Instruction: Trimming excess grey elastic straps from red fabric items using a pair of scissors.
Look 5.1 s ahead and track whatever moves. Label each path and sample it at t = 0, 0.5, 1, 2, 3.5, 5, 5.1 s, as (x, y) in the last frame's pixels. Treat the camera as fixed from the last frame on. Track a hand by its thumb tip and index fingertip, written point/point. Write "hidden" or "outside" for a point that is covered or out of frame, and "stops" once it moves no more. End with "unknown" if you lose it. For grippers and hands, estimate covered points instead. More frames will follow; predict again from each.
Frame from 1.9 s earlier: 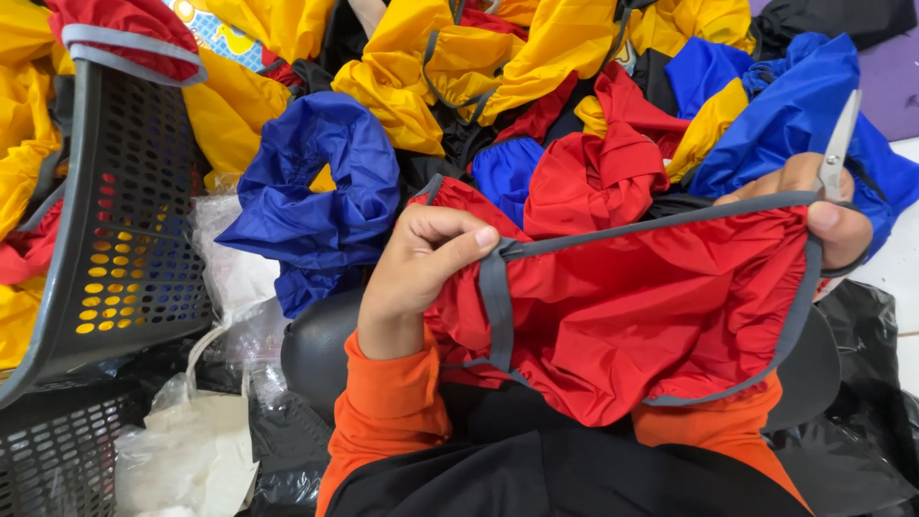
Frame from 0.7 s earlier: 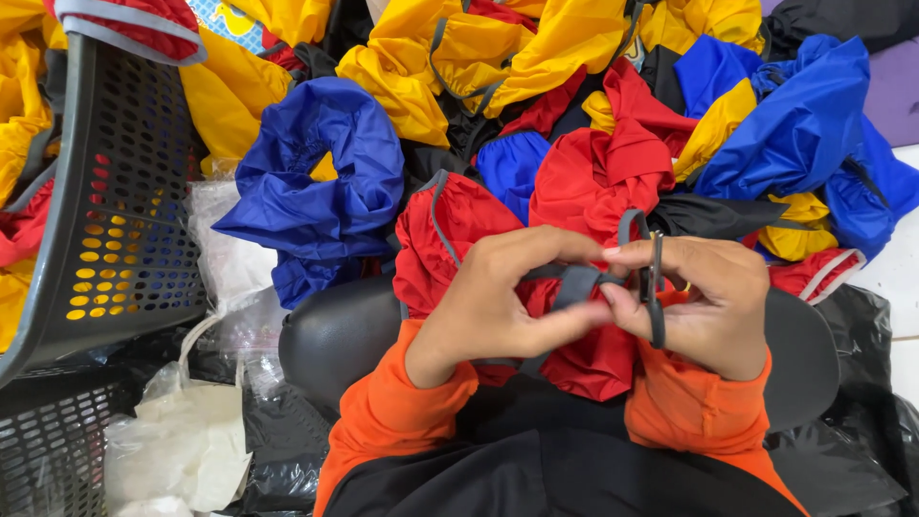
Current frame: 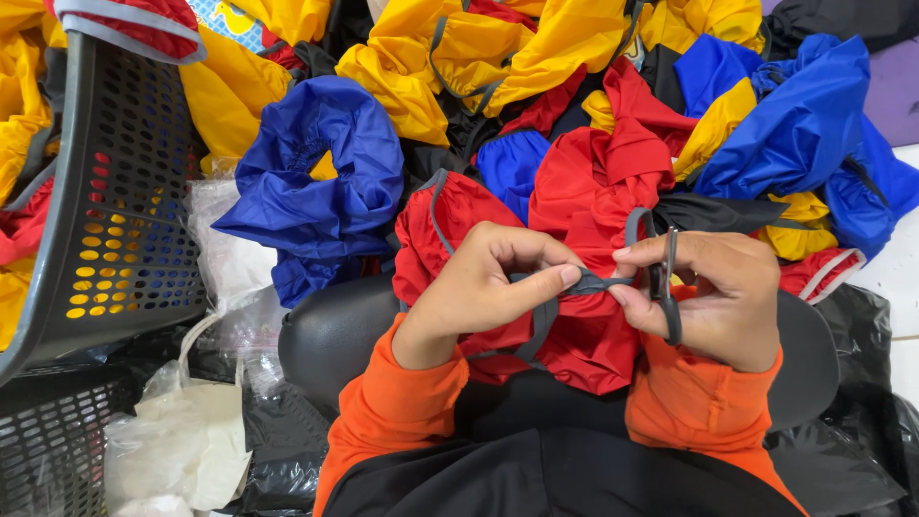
red fabric cover with grey elastic trim: (543, 319) (545, 317) (540, 314) (518, 290) (529, 285) stops
black-handled scissors: (668, 279) (670, 271) (687, 250) (681, 267) (648, 307) (642, 300) (642, 298)
left hand: (575, 272)/(584, 281) (573, 267)/(593, 276) (574, 282)/(599, 205) (594, 268)/(594, 248) (589, 266)/(596, 257) (595, 276)/(604, 285) (597, 278)/(605, 286)
right hand: (610, 286)/(622, 257) (611, 280)/(623, 252) (618, 252)/(638, 229) (618, 261)/(646, 242) (603, 359)/(658, 308) (593, 345)/(657, 303) (593, 342)/(654, 303)

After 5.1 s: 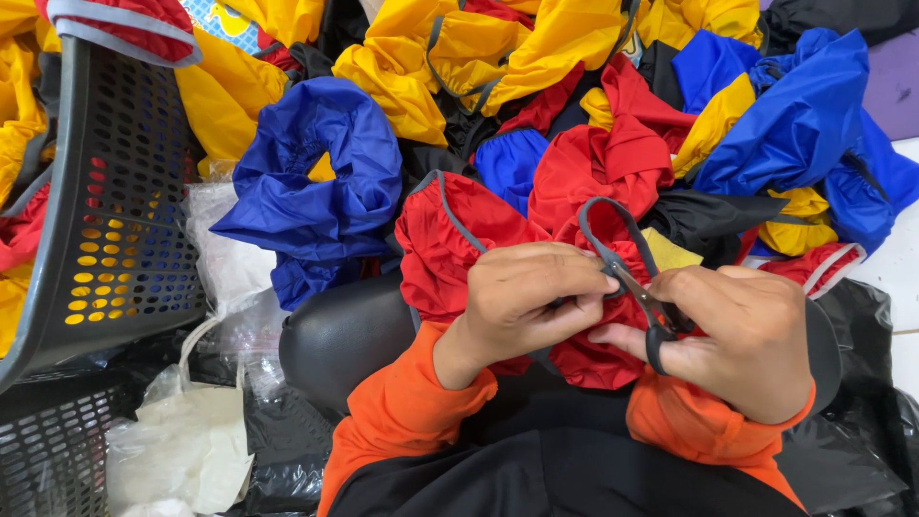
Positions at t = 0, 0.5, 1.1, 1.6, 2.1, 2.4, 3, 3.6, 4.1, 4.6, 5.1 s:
black-handled scissors: (643, 297) (697, 287) (665, 298) (721, 276) (673, 296) (681, 329) (634, 313) (635, 311) (630, 300) (627, 299) (619, 282)
left hand: (598, 277)/(607, 286) (596, 281)/(601, 292) (579, 292)/(595, 305) (586, 307)/(597, 293) (596, 304)/(605, 292) (596, 284)/(589, 275) (590, 274)/(575, 262) (594, 274)/(580, 261) (599, 274)/(581, 260) (594, 267)/(572, 258) (584, 254)/(565, 247)
right hand: (595, 341)/(656, 301) (626, 289)/(693, 280) (610, 305)/(623, 279) (667, 271)/(670, 269) (627, 297)/(632, 290) (628, 318)/(656, 301) (593, 371)/(625, 313) (590, 364)/(632, 315) (583, 350)/(645, 320) (579, 348)/(640, 315) (576, 308)/(625, 284)

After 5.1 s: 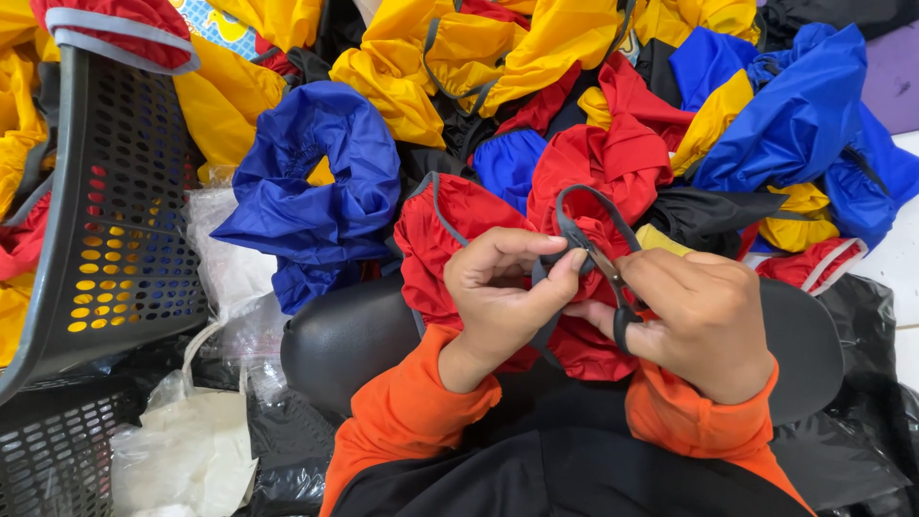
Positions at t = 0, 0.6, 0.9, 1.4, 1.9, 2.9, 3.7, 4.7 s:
black-handled scissors: (615, 281) (617, 270) (614, 268) (615, 268) (728, 303) (756, 295) (735, 314) (651, 322)
left hand: (579, 255)/(559, 248) (578, 249)/(566, 241) (577, 247)/(563, 237) (574, 249)/(558, 240) (586, 263)/(574, 248) (604, 302)/(619, 244) (602, 303)/(618, 281) (581, 300)/(595, 284)
right hand: (572, 309)/(621, 284) (578, 292)/(634, 278) (579, 285)/(630, 272) (581, 285)/(619, 268) (650, 266)/(671, 264) (673, 271)/(692, 272) (667, 307)/(685, 277) (612, 410)/(640, 315)

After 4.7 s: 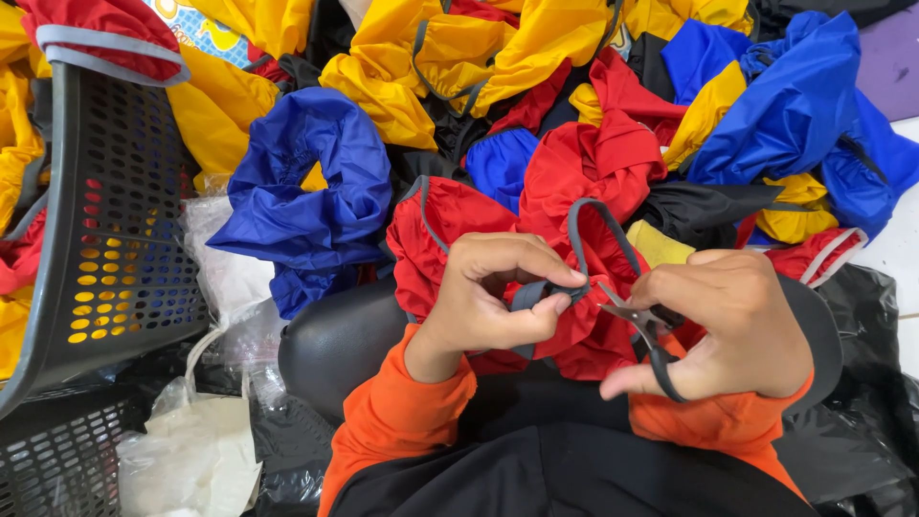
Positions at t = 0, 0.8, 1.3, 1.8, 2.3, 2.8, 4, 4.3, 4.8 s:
black-handled scissors: (638, 317) (629, 310) (658, 319) (619, 292) (616, 288) (714, 296) (691, 347) (636, 320) (618, 304)
left hand: (565, 297)/(577, 282) (566, 279)/(581, 274) (572, 274)/(576, 260) (575, 273)/(568, 263) (581, 273)/(570, 269) (583, 281)/(577, 274) (574, 278)/(560, 257) (567, 274)/(561, 255) (574, 277)/(566, 257)
right hand: (600, 406)/(626, 311) (597, 338)/(653, 315) (592, 376)/(653, 317) (568, 327)/(636, 301) (583, 302)/(636, 303) (617, 308)/(676, 270) (641, 454)/(629, 329) (596, 389)/(614, 307) (575, 362)/(612, 305)

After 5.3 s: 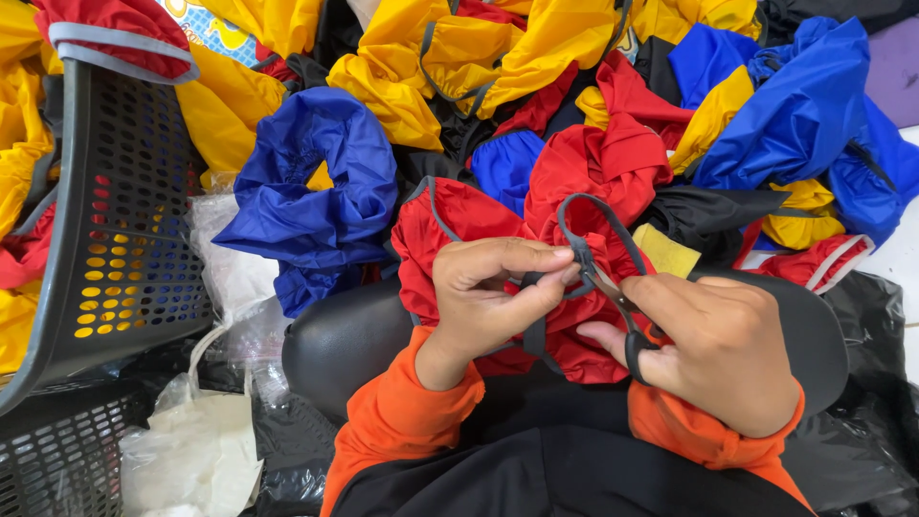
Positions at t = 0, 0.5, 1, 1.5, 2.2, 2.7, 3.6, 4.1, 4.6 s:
black-handled scissors: (617, 299) (614, 293) (607, 294) (605, 288) (612, 292) (615, 294) (652, 309) (639, 315) (624, 317)
right hand: (580, 334)/(629, 304) (593, 306)/(619, 289) (571, 316)/(615, 291) (584, 295)/(614, 286) (581, 304)/(621, 280) (601, 294)/(627, 287) (587, 343)/(639, 294) (583, 354)/(643, 314) (574, 352)/(637, 317)

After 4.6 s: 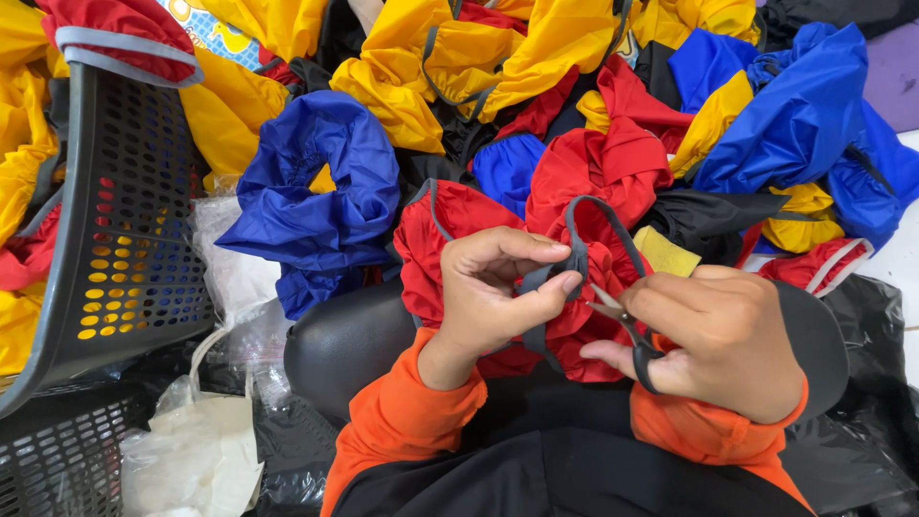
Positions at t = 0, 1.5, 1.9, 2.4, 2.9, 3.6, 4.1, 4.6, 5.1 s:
red fabric cover with grey elastic trim: (523, 284) (525, 284) (524, 285) (522, 285) (521, 285) (520, 284) (520, 284) (520, 289) (519, 321)
black-handled scissors: (625, 317) (659, 336) (644, 337) (678, 347) (626, 304) (620, 296) (620, 295) (726, 304) (664, 373)
left hand: (575, 280)/(562, 256) (584, 289)/(579, 262) (575, 275)/(573, 256) (579, 276)/(574, 251) (559, 257)/(555, 223) (571, 290)/(563, 240) (575, 290)/(566, 234) (580, 306)/(580, 254) (596, 436)/(603, 413)
right hand: (576, 352)/(638, 318) (596, 305)/(630, 313) (589, 312)/(617, 311) (608, 334)/(655, 308) (575, 335)/(633, 299) (589, 311)/(625, 291) (593, 305)/(631, 296) (626, 309)/(688, 285) (615, 388)/(627, 293)

